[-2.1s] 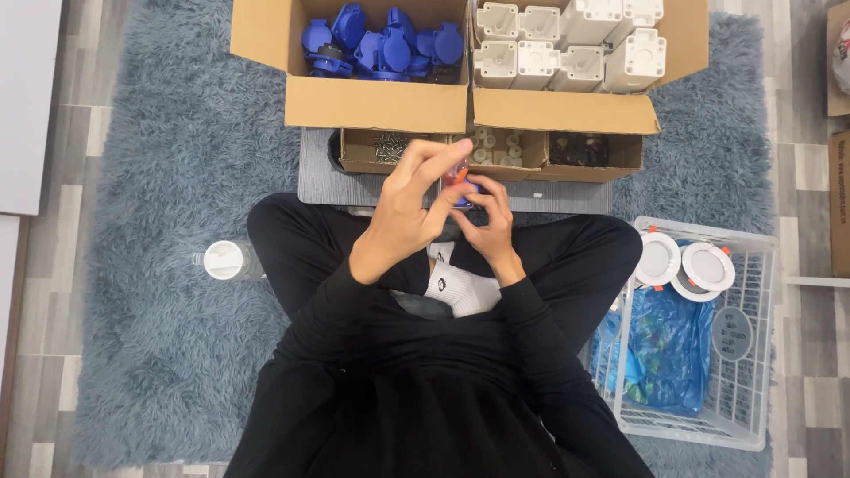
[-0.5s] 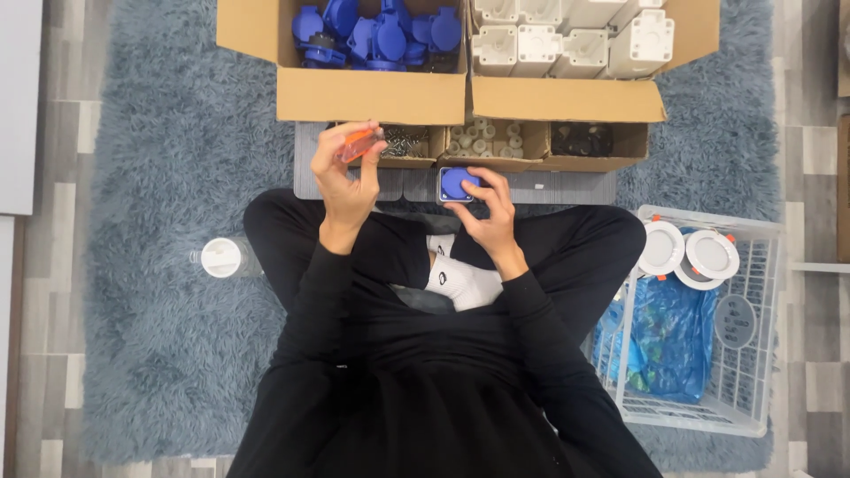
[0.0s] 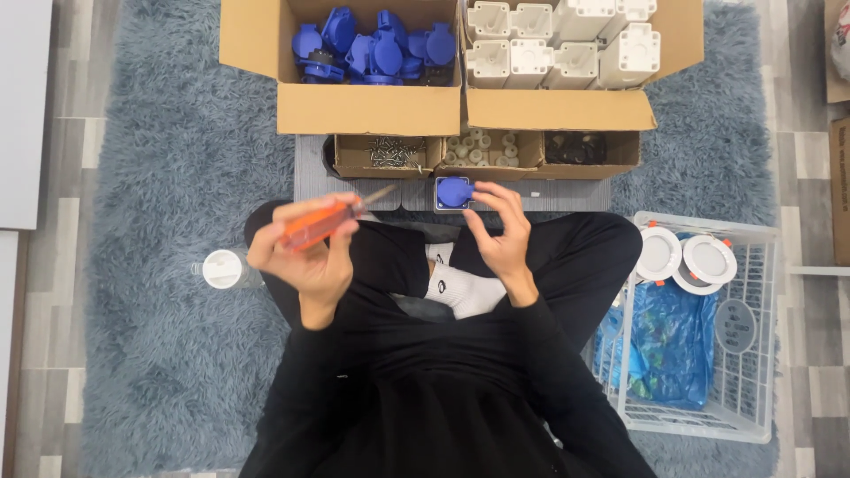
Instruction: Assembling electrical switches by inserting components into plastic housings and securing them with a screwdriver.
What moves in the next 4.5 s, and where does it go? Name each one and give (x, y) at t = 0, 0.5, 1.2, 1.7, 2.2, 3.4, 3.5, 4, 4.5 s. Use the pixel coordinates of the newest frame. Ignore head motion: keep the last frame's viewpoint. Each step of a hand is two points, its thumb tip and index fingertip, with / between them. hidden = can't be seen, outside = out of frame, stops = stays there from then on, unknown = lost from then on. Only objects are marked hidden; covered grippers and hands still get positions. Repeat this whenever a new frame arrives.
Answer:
orange-handled screwdriver: (343, 212) (378, 248) (382, 251) (381, 248) (380, 245) (336, 186) (349, 183) (389, 156) (440, 150)
small metal screw: hidden (459, 227) (471, 234) (470, 234) (475, 234) (420, 190) (421, 193) (434, 183) hidden
left hand: (357, 219)/(281, 219) (381, 257)/(307, 243) (378, 256)/(306, 236) (375, 252)/(303, 231) (376, 248)/(303, 225) (343, 185)/(261, 158) (357, 180)/(279, 149) (405, 166)/(356, 125) (470, 164)/(445, 105)
right hand: (464, 208)/(471, 193) (459, 231)/(459, 217) (481, 232)/(485, 225) (480, 235)/(485, 228) (482, 237)/(488, 231) (439, 216)/(441, 208) (438, 216)/(440, 207) (446, 214)/(445, 208) (447, 217)/(446, 209)

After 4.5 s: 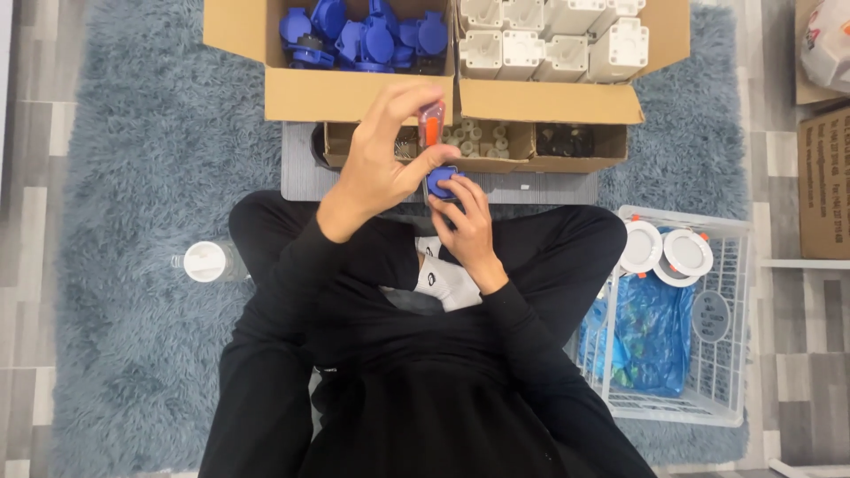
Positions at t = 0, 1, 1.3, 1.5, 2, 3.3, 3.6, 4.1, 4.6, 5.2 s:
left hand: (460, 152)/(436, 91) (439, 126)/(460, 87) (455, 135)/(454, 87) (442, 129)/(459, 88) (442, 132)/(461, 94) (444, 134)/(461, 94) (464, 141)/(460, 94) (454, 142)/(465, 98) (442, 132)/(462, 93) (459, 140)/(454, 94)

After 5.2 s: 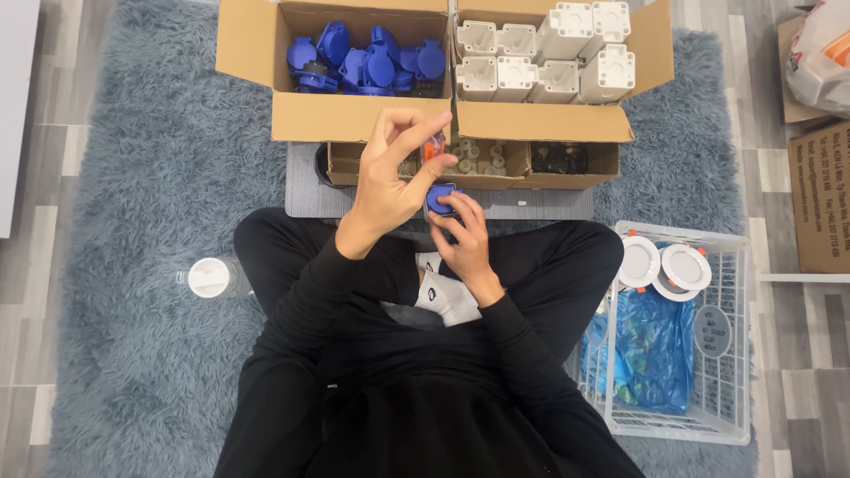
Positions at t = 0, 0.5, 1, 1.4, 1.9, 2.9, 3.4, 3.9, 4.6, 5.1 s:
left hand: (455, 157)/(449, 114) (457, 160)/(451, 113) (447, 158)/(452, 115) (451, 155)/(450, 112) (453, 157)/(445, 106) (433, 149)/(448, 108) (434, 149)/(447, 107) (437, 147)/(452, 105) (454, 157)/(452, 112) (445, 150)/(451, 107)

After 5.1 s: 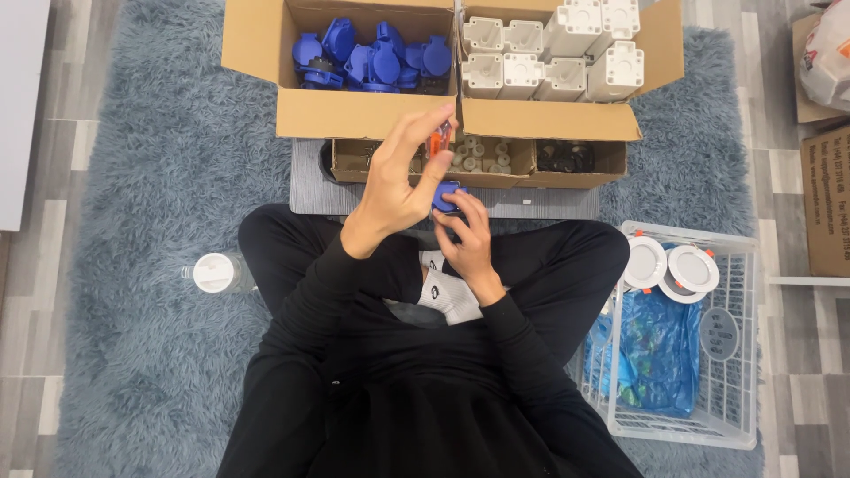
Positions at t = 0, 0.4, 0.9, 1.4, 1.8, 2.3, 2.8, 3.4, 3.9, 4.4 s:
orange-handled screwdriver: (438, 146) (440, 143) (440, 144) (439, 151) (437, 148) (448, 157) (431, 208) (458, 376) (460, 378) (435, 389)
white socket housing with blue cap: (446, 197) (446, 197) (446, 197) (446, 197) (446, 197) (446, 197) (446, 197) (445, 198) (452, 210) (452, 282)
left hand: (448, 149)/(453, 105) (436, 141)/(449, 98) (452, 149)/(449, 103) (456, 157)/(447, 110) (446, 151)/(449, 107) (451, 157)/(454, 107) (445, 176)/(438, 121) (455, 367)/(484, 341) (459, 356)/(463, 342) (415, 277)/(431, 264)
right hand: (434, 214)/(433, 210) (433, 214)/(433, 210) (433, 214)/(432, 211) (433, 214)/(432, 210) (433, 214)/(433, 211) (433, 214)/(432, 210) (434, 215)/(433, 212) (431, 209)/(456, 182) (440, 219)/(468, 189) (449, 299)/(468, 255)

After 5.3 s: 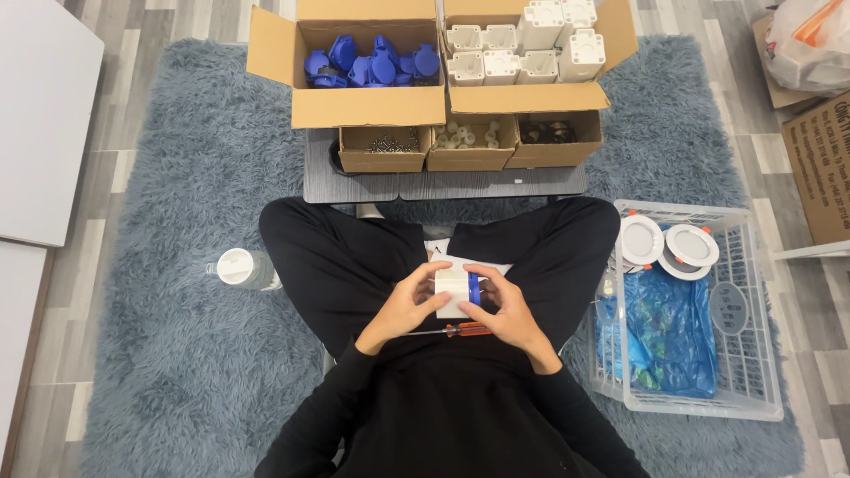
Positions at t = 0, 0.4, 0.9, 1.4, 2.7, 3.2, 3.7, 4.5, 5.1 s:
left hand: (450, 298)/(450, 265) (444, 289)/(455, 270) (451, 307)/(451, 264) (455, 317)/(454, 270) (453, 311)/(452, 270) (454, 314)/(448, 268) (441, 292)/(453, 279) (451, 311)/(448, 272) (447, 299)/(453, 276)

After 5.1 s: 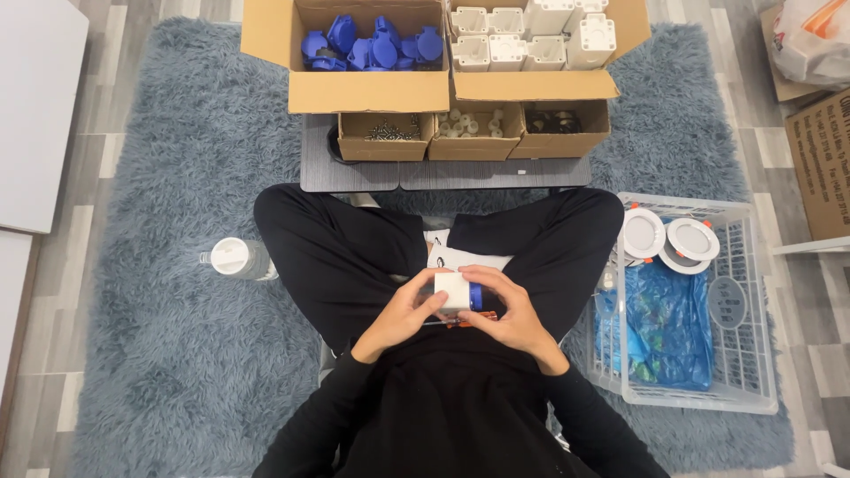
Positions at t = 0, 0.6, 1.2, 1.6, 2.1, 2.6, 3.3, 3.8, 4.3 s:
white socket housing with blue cap: (457, 292) (460, 290) (460, 292) (473, 302) (594, 281) (659, 356) (627, 374) stops
left hand: (447, 295)/(453, 272) (455, 309)/(454, 270) (458, 317)/(451, 268) (454, 317)/(460, 294) (462, 311)/(470, 292) (470, 324)/(476, 304) (470, 321)/(475, 303) (392, 200)/(399, 185) (363, 94)/(335, 83)
right hand: (459, 314)/(463, 274) (467, 301)/(465, 271) (462, 312)/(466, 271) (462, 331)/(468, 296) (541, 307)/(556, 281) (632, 364)/(652, 353) (600, 382)/(611, 370) (620, 347)/(634, 337) (546, 251)/(572, 230)

